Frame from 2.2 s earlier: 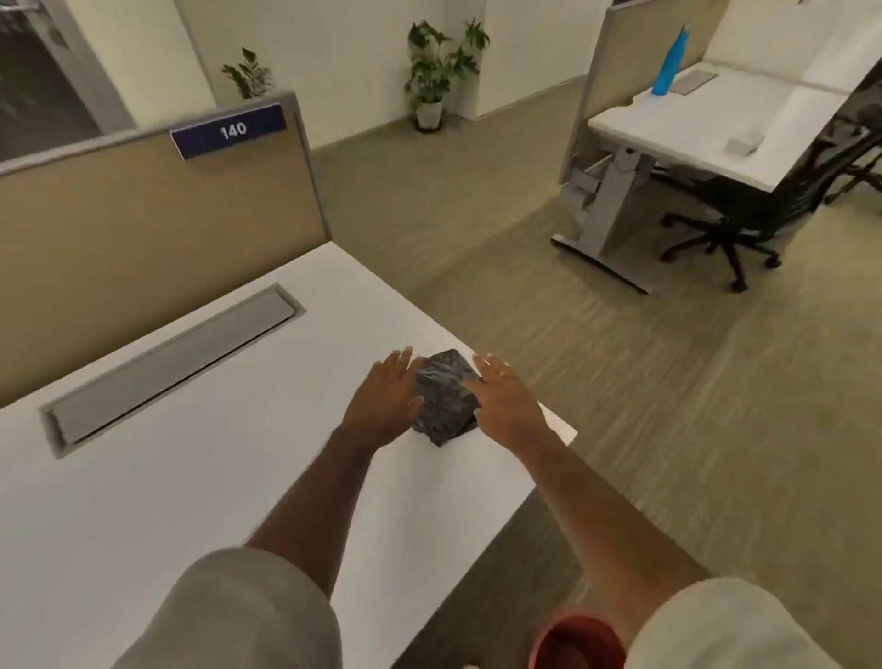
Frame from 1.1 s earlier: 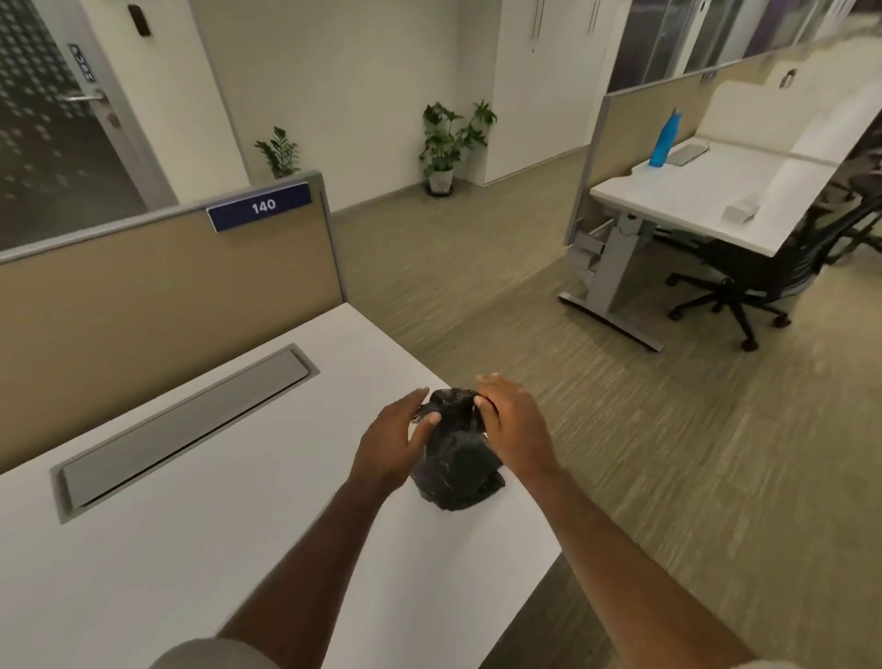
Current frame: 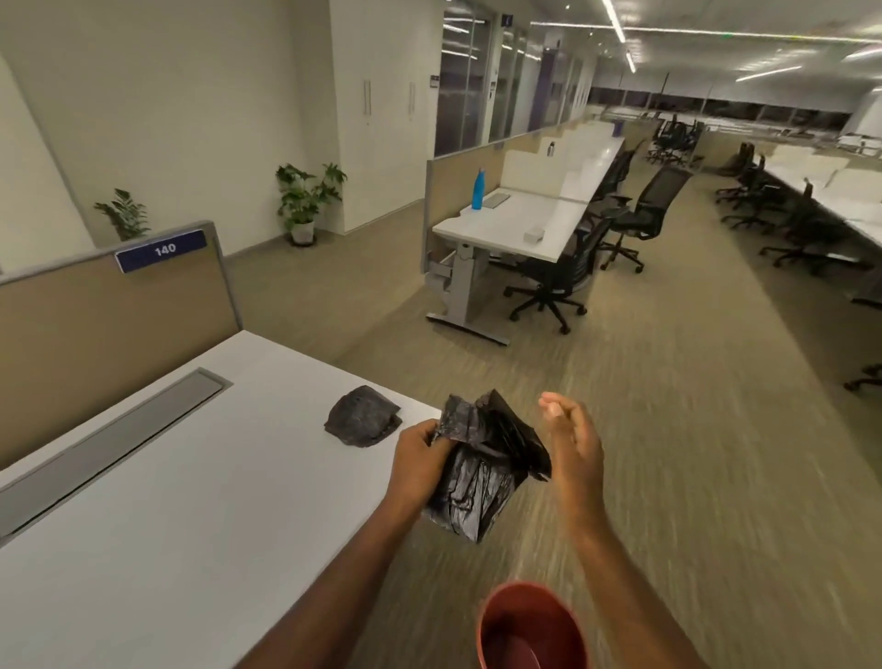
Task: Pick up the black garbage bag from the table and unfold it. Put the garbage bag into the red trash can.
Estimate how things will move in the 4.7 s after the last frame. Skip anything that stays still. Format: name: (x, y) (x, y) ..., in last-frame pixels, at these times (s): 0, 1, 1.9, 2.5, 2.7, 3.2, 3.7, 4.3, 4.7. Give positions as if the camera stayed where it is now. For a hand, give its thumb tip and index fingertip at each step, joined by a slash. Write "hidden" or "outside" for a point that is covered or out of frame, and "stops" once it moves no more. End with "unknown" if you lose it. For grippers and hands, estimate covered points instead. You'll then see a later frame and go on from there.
black garbage bag: (481, 462) (558, 537) (557, 634) (536, 644) (532, 655) (534, 629) (537, 621) (531, 643) (533, 653)
left hand: (458, 430)/(458, 448) (536, 546)/(534, 538) (541, 607)/(541, 607) (504, 580)/(510, 585) (496, 594)/(495, 603) (500, 567)/(497, 571) (494, 573)/(489, 593) (473, 609)/(476, 611) (486, 636)/(484, 633)
right hand: (553, 407)/(541, 396) (570, 481)/(561, 480) (563, 579)/(559, 574) (564, 642)/(565, 642) (586, 640)/(586, 651) (581, 613)/(586, 629) (581, 620)/(577, 620) outside/(587, 664) outside/(584, 668)

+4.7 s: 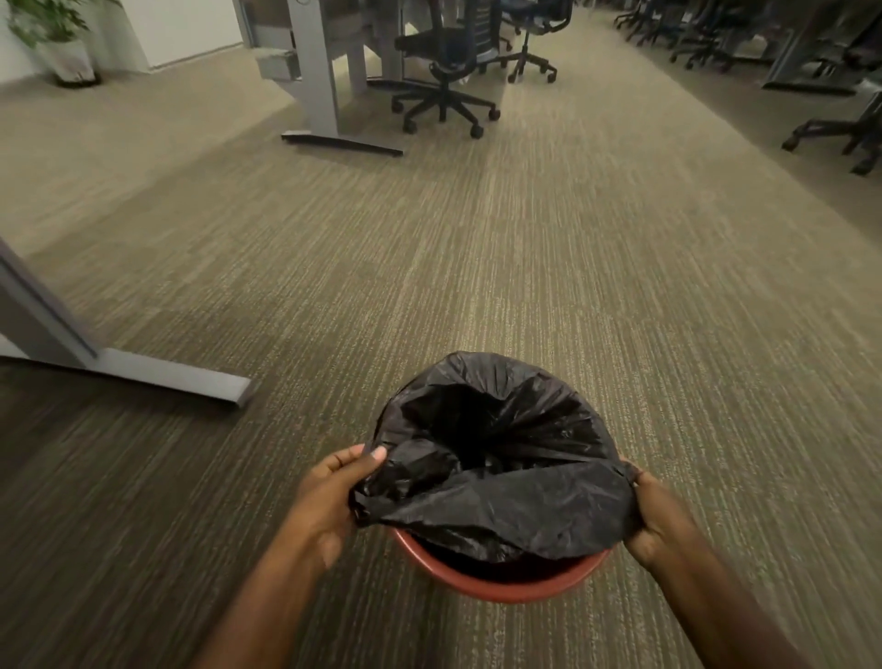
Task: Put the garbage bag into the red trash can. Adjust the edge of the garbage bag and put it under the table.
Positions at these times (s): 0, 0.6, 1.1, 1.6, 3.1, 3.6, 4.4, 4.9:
black garbage bag: (493, 458) (489, 478) (492, 474) (487, 478) (487, 473) (484, 477) (477, 465) (325, 384)
red trash can: (498, 531) (498, 531) (498, 531) (498, 531) (498, 531) (498, 531) (481, 494) (342, 463)
left hand: (387, 456)/(383, 453) (371, 515)/(399, 514) (400, 521)/(415, 523) (445, 460)/(450, 459) (470, 381)/(471, 387) (441, 368)/(429, 380) (377, 422)/(367, 447) (223, 369)/(213, 391)
right hand: (611, 473)/(593, 460) (619, 483)/(612, 465) (602, 525)/(581, 506) (561, 418)/(535, 406) (487, 459)/(484, 458) (537, 423)/(551, 373) (592, 455)/(585, 452) (428, 357)/(431, 351)

